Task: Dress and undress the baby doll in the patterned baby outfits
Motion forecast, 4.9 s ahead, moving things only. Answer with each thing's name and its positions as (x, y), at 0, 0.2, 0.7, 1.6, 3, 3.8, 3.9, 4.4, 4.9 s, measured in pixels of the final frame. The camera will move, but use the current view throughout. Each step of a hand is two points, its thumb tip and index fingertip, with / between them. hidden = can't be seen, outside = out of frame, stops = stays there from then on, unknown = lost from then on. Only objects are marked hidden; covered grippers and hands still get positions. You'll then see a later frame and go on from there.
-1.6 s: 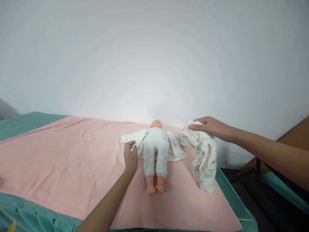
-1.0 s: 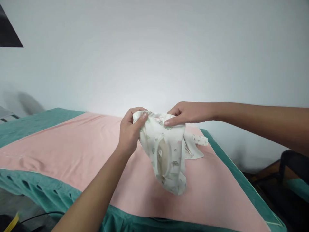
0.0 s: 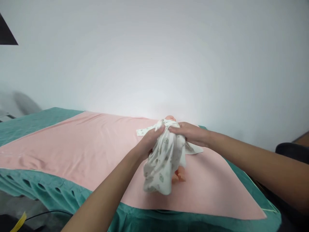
white patterned baby pants: (164, 156) (169, 162) (170, 156) (178, 187) (181, 155) stops
left hand: (168, 127)/(172, 130) (174, 141)/(177, 139) (172, 143)/(174, 143) (182, 172)/(184, 173) (188, 135)/(185, 137) (176, 135)/(179, 132) (177, 139)/(180, 136) (183, 144)/(183, 142) (176, 140)/(179, 139)
right hand: (169, 129)/(165, 132) (172, 123)/(166, 131) (174, 124)/(167, 131) (185, 168)/(179, 165) (189, 139)/(187, 137) (187, 137)/(186, 136) (187, 138)/(186, 136) (186, 137)/(187, 135) (183, 139)/(186, 133)

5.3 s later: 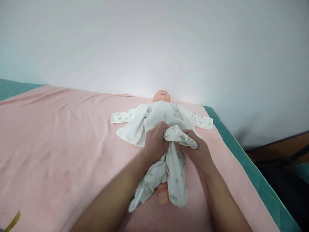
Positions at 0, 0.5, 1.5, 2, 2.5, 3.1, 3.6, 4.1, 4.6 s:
left hand: (166, 134)/(168, 132) (169, 135)/(169, 133) (161, 130)/(159, 131) (163, 135)/(163, 134) (159, 134)/(158, 134) (156, 126)/(154, 128) (168, 143)/(169, 136) (156, 127)/(160, 123) (168, 143)/(168, 140)
right hand: (178, 142)/(178, 140) (181, 144)/(179, 141) (174, 138)/(174, 134) (167, 124)/(167, 125) (168, 122)/(175, 126) (157, 143)/(155, 137) (164, 126)/(166, 125) (160, 136)/(155, 131) (165, 127)/(161, 127)

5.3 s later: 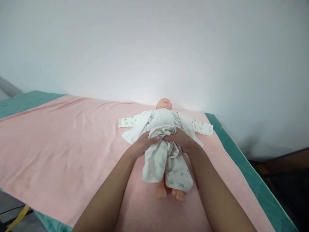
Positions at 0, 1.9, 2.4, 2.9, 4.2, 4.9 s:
white patterned baby pants: (166, 159) (168, 197) (163, 170) (164, 167) (165, 169) (166, 163)
left hand: (161, 137)/(165, 132) (154, 204)/(158, 191) (145, 152)/(147, 149) (146, 150)/(148, 149) (147, 145)/(149, 151) (162, 139)/(160, 139)

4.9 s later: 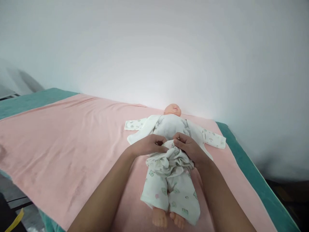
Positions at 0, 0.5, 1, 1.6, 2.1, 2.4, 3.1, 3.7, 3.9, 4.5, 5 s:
white patterned baby pants: (170, 177) (172, 170) (172, 172) (171, 173) (167, 170) (166, 170) (166, 170) (167, 170) (169, 171) stops
left hand: (168, 149)/(165, 149) (156, 133)/(151, 138) (154, 146)/(154, 144) (155, 141)/(156, 140) (161, 140)/(164, 134) (161, 140)/(163, 136) (162, 141)/(164, 135) (163, 143)/(165, 137) (162, 142)/(165, 137) (161, 145)/(166, 139) (160, 141)/(161, 138)
right hand: (173, 139)/(176, 143) (196, 129)/(195, 133) (189, 146)/(189, 145) (186, 147)/(183, 139) (183, 145)/(180, 134) (185, 147)/(182, 136) (182, 149)/(180, 136) (179, 145)/(178, 137) (180, 145)/(179, 138) (181, 145)/(178, 140) (181, 144)/(179, 141)

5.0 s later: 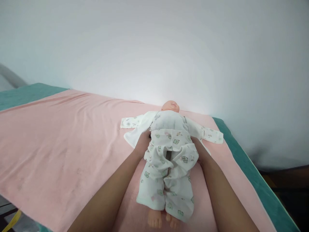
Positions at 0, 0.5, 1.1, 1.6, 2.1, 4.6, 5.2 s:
white patterned baby pants: (168, 169) (167, 172) (167, 163) (168, 156) (168, 160) stops
left hand: (159, 139)/(160, 135) (161, 135)/(164, 129) (165, 118)/(163, 120) (160, 117)/(158, 119) (151, 132)/(153, 130) (159, 122)/(165, 124) unknown
right hand: (181, 141)/(177, 138) (181, 134)/(179, 131) (173, 119)/(177, 123) (186, 118)/(187, 122) (187, 135)/(188, 135) unknown

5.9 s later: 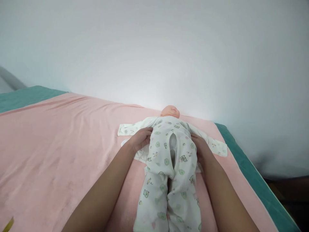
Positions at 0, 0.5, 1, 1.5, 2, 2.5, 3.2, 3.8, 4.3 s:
white patterned baby pants: (170, 173) (171, 173) (171, 172) (171, 172) (171, 168) (171, 164) (170, 166) (169, 169) (170, 169)
left hand: (157, 135)/(160, 130) (156, 126)/(156, 128) (158, 126)/(161, 122) (162, 127)/(160, 126) (162, 120)/(159, 122) (160, 115)/(158, 116) (162, 119)/(161, 119) (155, 123)/(158, 123) (156, 127)/(156, 128)
right hand: (185, 138)/(181, 132) (187, 130)/(186, 133) (184, 129)/(183, 128) (183, 128)/(183, 128) (180, 125)/(181, 129) (179, 119)/(182, 124) (179, 121)/(182, 124) (184, 126)/(179, 123) (185, 128)/(182, 124)

